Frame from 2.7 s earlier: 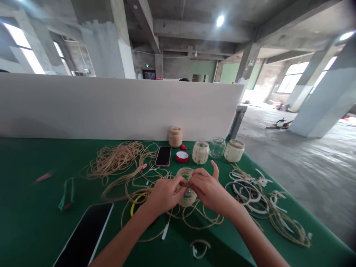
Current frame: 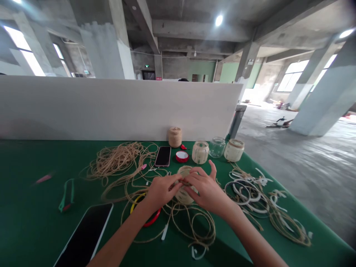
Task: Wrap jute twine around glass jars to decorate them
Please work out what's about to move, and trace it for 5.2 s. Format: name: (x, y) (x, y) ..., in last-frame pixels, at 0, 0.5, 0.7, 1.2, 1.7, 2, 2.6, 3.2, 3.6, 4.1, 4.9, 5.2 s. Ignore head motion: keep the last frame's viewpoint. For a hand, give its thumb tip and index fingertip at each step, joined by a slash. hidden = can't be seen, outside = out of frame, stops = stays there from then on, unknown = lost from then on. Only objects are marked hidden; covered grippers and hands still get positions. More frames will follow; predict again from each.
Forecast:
long strand of jute twine: (186, 214) (182, 212) (181, 212) (180, 212) (179, 212) (174, 212) (174, 213) (171, 212) stops
left hand: (180, 184)/(182, 180) (178, 184)/(179, 174) (177, 181)/(180, 172) (179, 181)/(181, 176) (180, 185)/(180, 175) (175, 183)/(178, 173) (179, 184)/(181, 179) (176, 184)/(177, 172) (177, 183)/(182, 173) (176, 183)/(181, 173) (177, 183)/(182, 174) (177, 184)/(183, 176)
right hand: (190, 186)/(187, 185) (195, 183)/(191, 187) (197, 181)/(192, 186) (191, 185)/(189, 184) (194, 183)/(190, 188) (195, 183)/(190, 188) (190, 186)/(189, 185) (195, 186)/(189, 187) (198, 186)/(191, 186) (199, 185)/(190, 186) (194, 185)/(190, 189) (195, 185)/(190, 188)

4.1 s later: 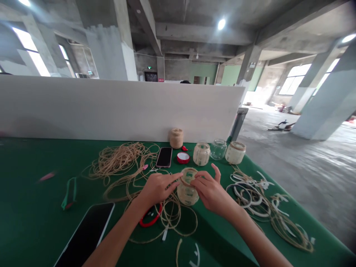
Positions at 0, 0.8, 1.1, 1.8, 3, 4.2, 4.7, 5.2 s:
left hand: (177, 184)/(183, 174) (178, 184)/(183, 175) (178, 185)/(184, 177) (180, 185)/(182, 177) (178, 183)/(183, 176) (181, 184)/(184, 182) (182, 186)/(182, 176) (178, 182)/(180, 174)
right hand: (200, 187)/(191, 187) (195, 186)/(191, 190) (196, 186)/(191, 190) (193, 183)/(191, 186) (191, 184)/(188, 185) (194, 184)/(189, 185) (192, 184)/(188, 187) (196, 185)/(191, 187)

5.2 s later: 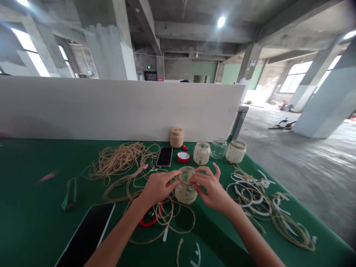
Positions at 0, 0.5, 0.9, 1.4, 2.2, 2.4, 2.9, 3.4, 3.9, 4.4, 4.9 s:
left hand: (179, 182)/(181, 174) (185, 188)/(184, 181) (180, 187)/(183, 175) (181, 186)/(184, 178) (179, 189)/(176, 190) (179, 188)/(175, 189) (179, 187)/(175, 190) (179, 186)/(186, 179) (180, 186)/(185, 180) (186, 187)/(185, 185) (180, 186)/(181, 174)

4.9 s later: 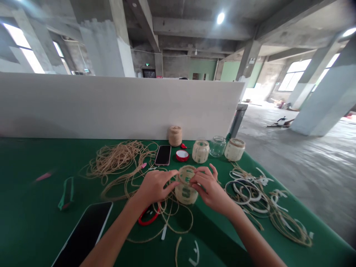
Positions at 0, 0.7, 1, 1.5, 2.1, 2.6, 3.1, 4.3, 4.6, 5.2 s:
left hand: (178, 184)/(179, 173) (183, 187)/(183, 185) (184, 188)/(184, 185) (180, 187)/(184, 176) (183, 186)/(185, 181) (181, 187)/(182, 171) (180, 183)/(183, 172) (179, 182)/(182, 171) (183, 185)/(182, 174) (181, 187)/(181, 174)

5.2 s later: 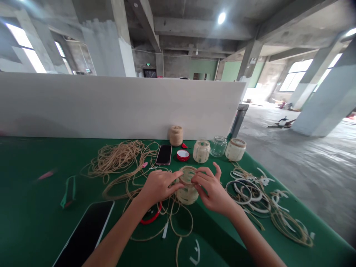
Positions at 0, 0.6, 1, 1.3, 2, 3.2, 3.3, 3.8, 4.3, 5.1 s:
left hand: (182, 186)/(182, 173) (190, 188)/(185, 182) (181, 184)/(179, 170) (180, 182)/(181, 168) (185, 185)/(187, 181) (185, 184)/(185, 180) (187, 185)/(186, 183) (179, 181)/(183, 168) (183, 181)/(186, 173) (184, 186)/(186, 176)

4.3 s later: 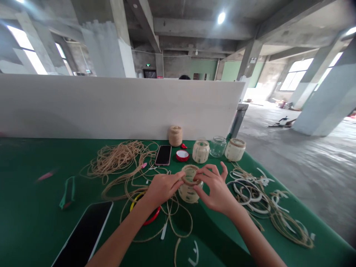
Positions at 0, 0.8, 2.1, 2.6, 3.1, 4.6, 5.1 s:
left hand: (181, 182)/(184, 174) (183, 187)/(184, 177) (189, 190)/(188, 181) (179, 184)/(183, 172) (185, 185)/(186, 175) (178, 184)/(177, 185) (177, 183)/(176, 185)
right hand: (197, 186)/(195, 184) (196, 188)/(192, 189) (197, 189)/(193, 192) (202, 186)/(197, 188) (197, 188)/(196, 188) (199, 189)/(195, 185) (198, 187)/(194, 189)

